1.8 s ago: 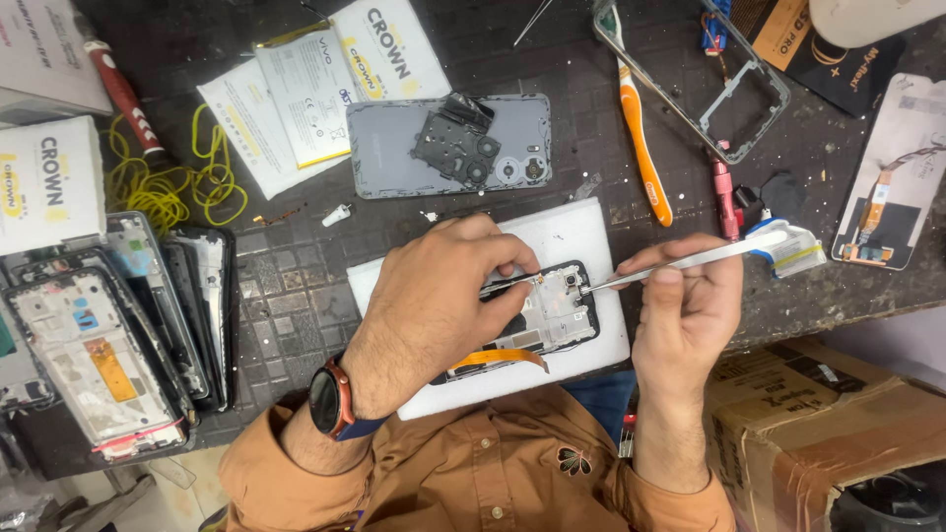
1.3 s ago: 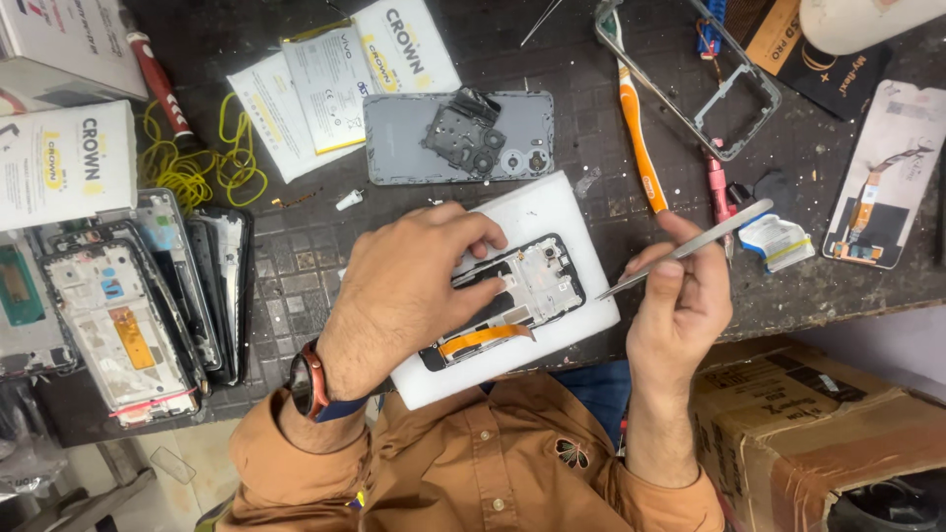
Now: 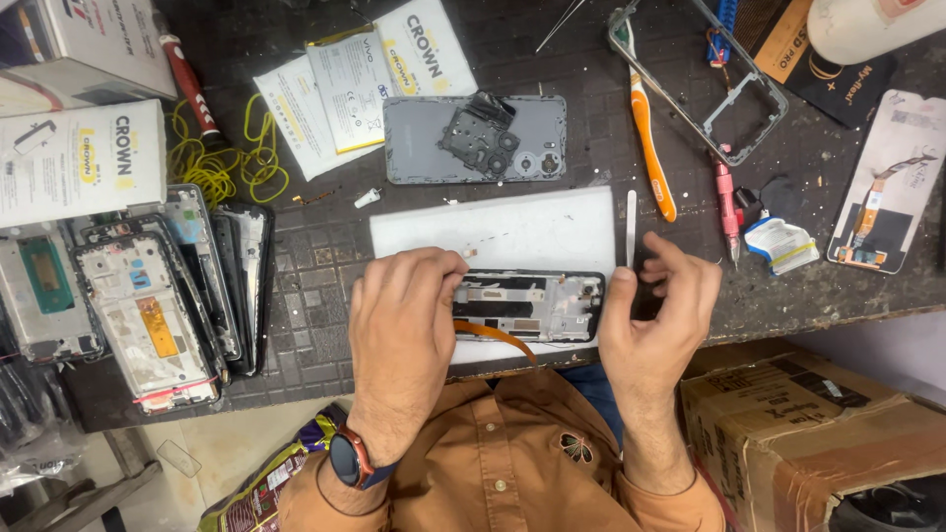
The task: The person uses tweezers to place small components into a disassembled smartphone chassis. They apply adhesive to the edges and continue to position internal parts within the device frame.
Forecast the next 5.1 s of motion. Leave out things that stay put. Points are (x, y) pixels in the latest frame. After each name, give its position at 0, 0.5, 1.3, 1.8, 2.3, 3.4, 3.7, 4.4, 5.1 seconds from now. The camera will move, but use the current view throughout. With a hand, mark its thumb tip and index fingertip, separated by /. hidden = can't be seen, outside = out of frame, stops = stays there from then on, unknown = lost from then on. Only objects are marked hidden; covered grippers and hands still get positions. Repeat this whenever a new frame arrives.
black smartphone chassis with orange flex cable: (514, 307) (529, 296) (521, 282) (531, 287) (521, 285) stops
crumpled white and blue glue tube: (780, 242) (780, 242) (780, 242) (780, 242) (780, 242) (804, 248) (832, 282) (667, 294) (571, 283)
left hand: (452, 280)/(456, 267) (459, 281)/(461, 277) (457, 295)/(483, 293) (520, 305)/(509, 283) (526, 306)/(516, 295) (522, 305)/(513, 297) (521, 303)/(508, 297) stops
right hand: (625, 269)/(650, 238) (643, 275)/(625, 259) (592, 296)/(613, 270) (569, 280)/(581, 280) (594, 293)/(616, 271) (775, 265)/(836, 251) (827, 277)/(865, 265) (649, 290)/(630, 283) (550, 279)/(544, 282)

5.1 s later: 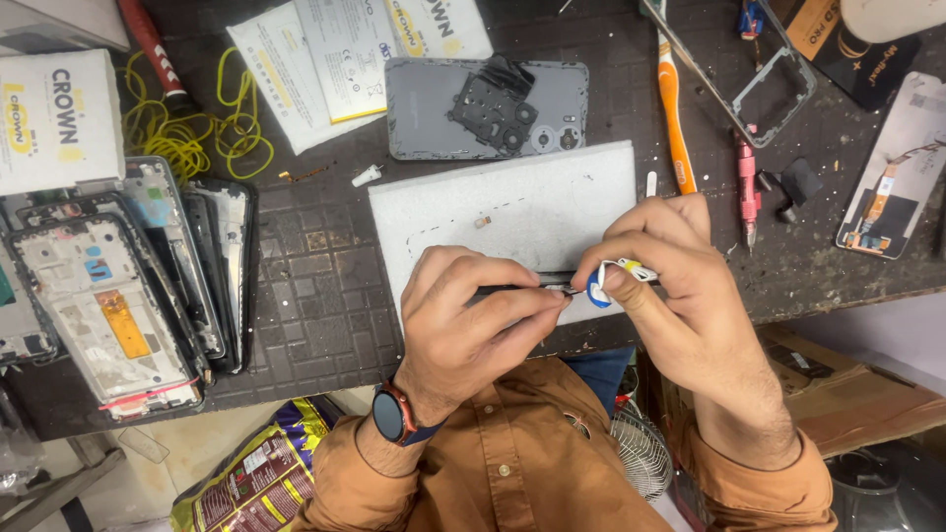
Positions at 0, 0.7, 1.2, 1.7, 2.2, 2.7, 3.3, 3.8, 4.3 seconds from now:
crumpled white and blue glue tube: (616, 279) (615, 281) (621, 278) (631, 276) (646, 270) (661, 270) (764, 220) (777, 226) (793, 238)
right hand: (594, 275)/(583, 276) (595, 277)/(585, 276) (602, 272)/(592, 275) (611, 268)/(599, 273) (626, 267)/(613, 270) (639, 266)/(623, 270) (758, 216)/(743, 213) (764, 264)/(779, 215) (607, 295)/(653, 277)

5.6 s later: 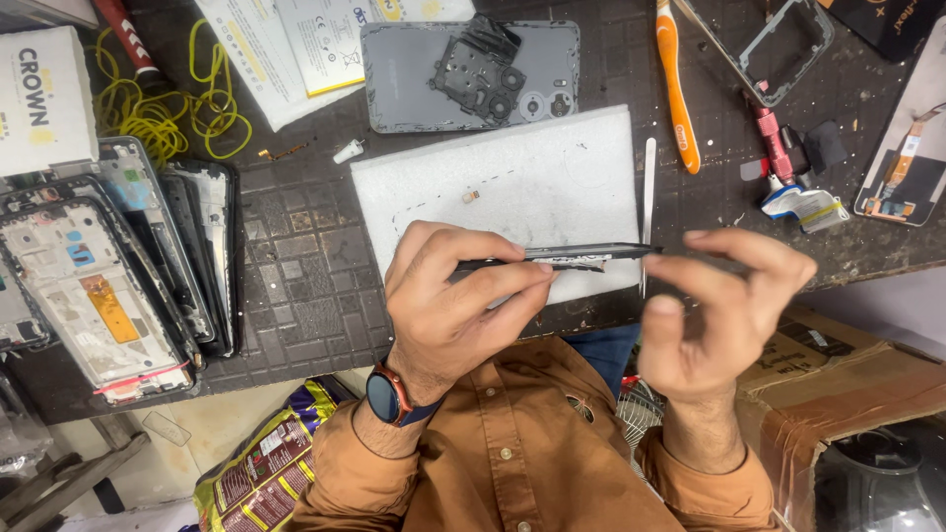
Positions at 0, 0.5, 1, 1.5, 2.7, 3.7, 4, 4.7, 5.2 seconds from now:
long metal tweezers: (647, 216) (649, 219) (821, 290) (767, 293) (783, 292) (657, 316) (665, 315) (668, 306) (662, 292)
left hand: (544, 271)/(539, 269) (542, 272)/(539, 269) (547, 273)/(542, 271) (546, 270)/(541, 268) (547, 268)/(542, 265) (543, 266)/(538, 263) (547, 266)/(538, 264) (550, 270)/(546, 265) (553, 279)/(573, 274)
right hand: (657, 280)/(659, 253) (655, 274)/(675, 244) (732, 295)/(740, 292) (640, 259)/(661, 253) (697, 267)/(701, 270) (593, 253)/(624, 236) (600, 249)/(627, 238) (606, 249)/(625, 246) (603, 248)/(624, 245)

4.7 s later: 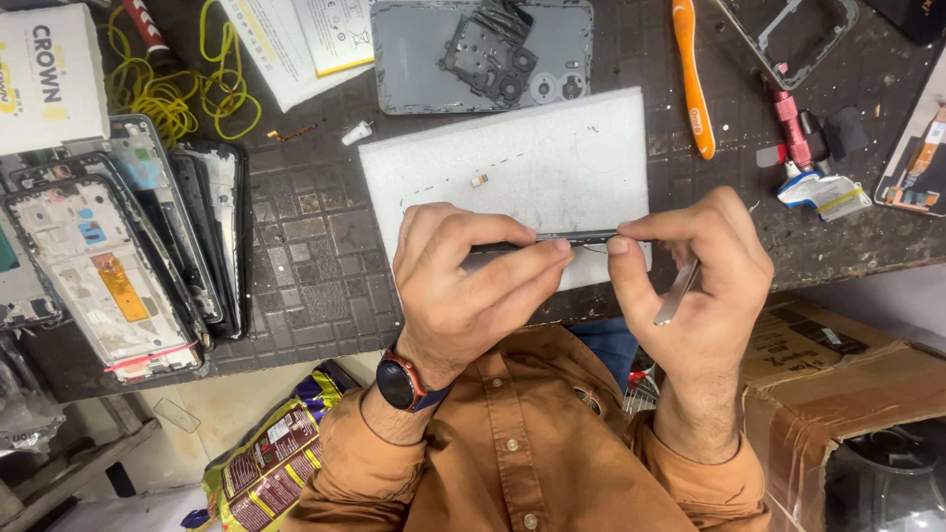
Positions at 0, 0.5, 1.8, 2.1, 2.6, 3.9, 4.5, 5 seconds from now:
long metal tweezers: (678, 288) (669, 272) (698, 263) (710, 238) (735, 195) (683, 166) (693, 177) (693, 167)
left hand: (558, 254)/(554, 247) (561, 264)/(581, 258) (560, 267)/(586, 258) (563, 265)/(599, 260) (558, 262)/(594, 252) (536, 254)/(585, 257) (542, 256)/(586, 259) (554, 264)/(585, 258)
right hand: (615, 236)/(636, 232) (613, 234)/(634, 230) (616, 251)/(634, 242) (617, 252)/(633, 247) (678, 226)/(680, 201) (595, 216)/(596, 208) (586, 221)/(597, 219) (587, 220)/(595, 213)

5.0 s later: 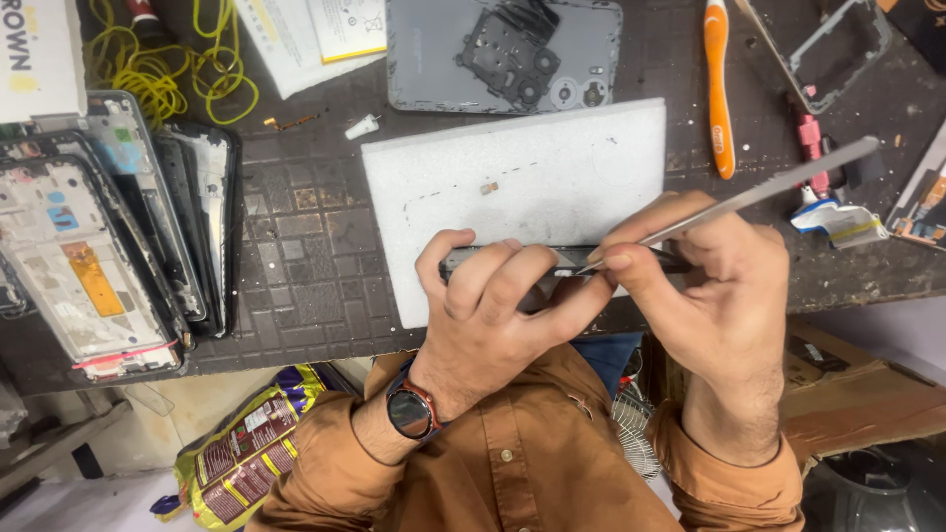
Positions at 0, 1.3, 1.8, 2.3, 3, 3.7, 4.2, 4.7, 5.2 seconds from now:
black smartphone chassis with orange flex cable: (566, 260) (564, 260) (570, 264) (584, 274) (578, 259) (595, 268) (595, 269) (599, 282) (592, 288)
long metal tweezers: (732, 204) (814, 249) (812, 247) (790, 225) (755, 215) (756, 201) (751, 201) (788, 267) (791, 287)
left hand: (570, 286)/(607, 287) (580, 285)/(611, 285) (576, 286)/(617, 281) (569, 271)/(618, 253) (594, 243)/(591, 222) (606, 246)/(605, 224) (604, 245)/(605, 225) (599, 279)/(621, 263) (587, 283)/(626, 286)
right hand: (612, 247)/(621, 240) (696, 259)/(698, 259) (693, 255)/(700, 252) (731, 232)/(714, 223) (676, 207)/(679, 208) (666, 212)/(667, 213) (660, 211)/(663, 213) (693, 267)/(697, 251) (697, 285)/(702, 266)

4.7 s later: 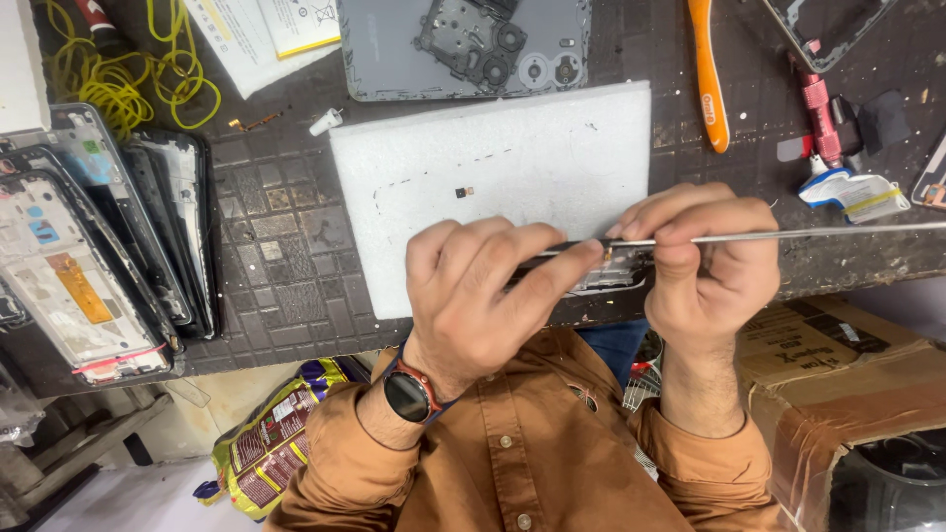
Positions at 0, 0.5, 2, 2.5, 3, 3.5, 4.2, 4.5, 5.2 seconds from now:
black smartphone chassis with orange flex cable: (569, 263) (562, 269) (578, 269) (578, 272) (579, 273) (579, 274) (578, 276) (549, 281) (546, 281)
long metal tweezers: (776, 235) (778, 257) (780, 252) (781, 274) (776, 248) (774, 226) (771, 236) (779, 266) (772, 289)
left hand: (569, 260)/(588, 241) (560, 265)/(598, 266) (584, 229)/(587, 216) (584, 235)/(581, 236) (585, 238)/(583, 237) (585, 241)/(583, 239) (580, 251)/(585, 247) (584, 281)/(602, 280) (587, 280)/(597, 280)
right hand: (668, 241)/(678, 223) (670, 261)/(682, 239) (642, 238)/(657, 223) (645, 257)/(665, 235) (659, 256)/(675, 224) (661, 253)/(682, 215) (661, 254)/(674, 225) (695, 293)/(706, 248) (676, 296)/(692, 260)

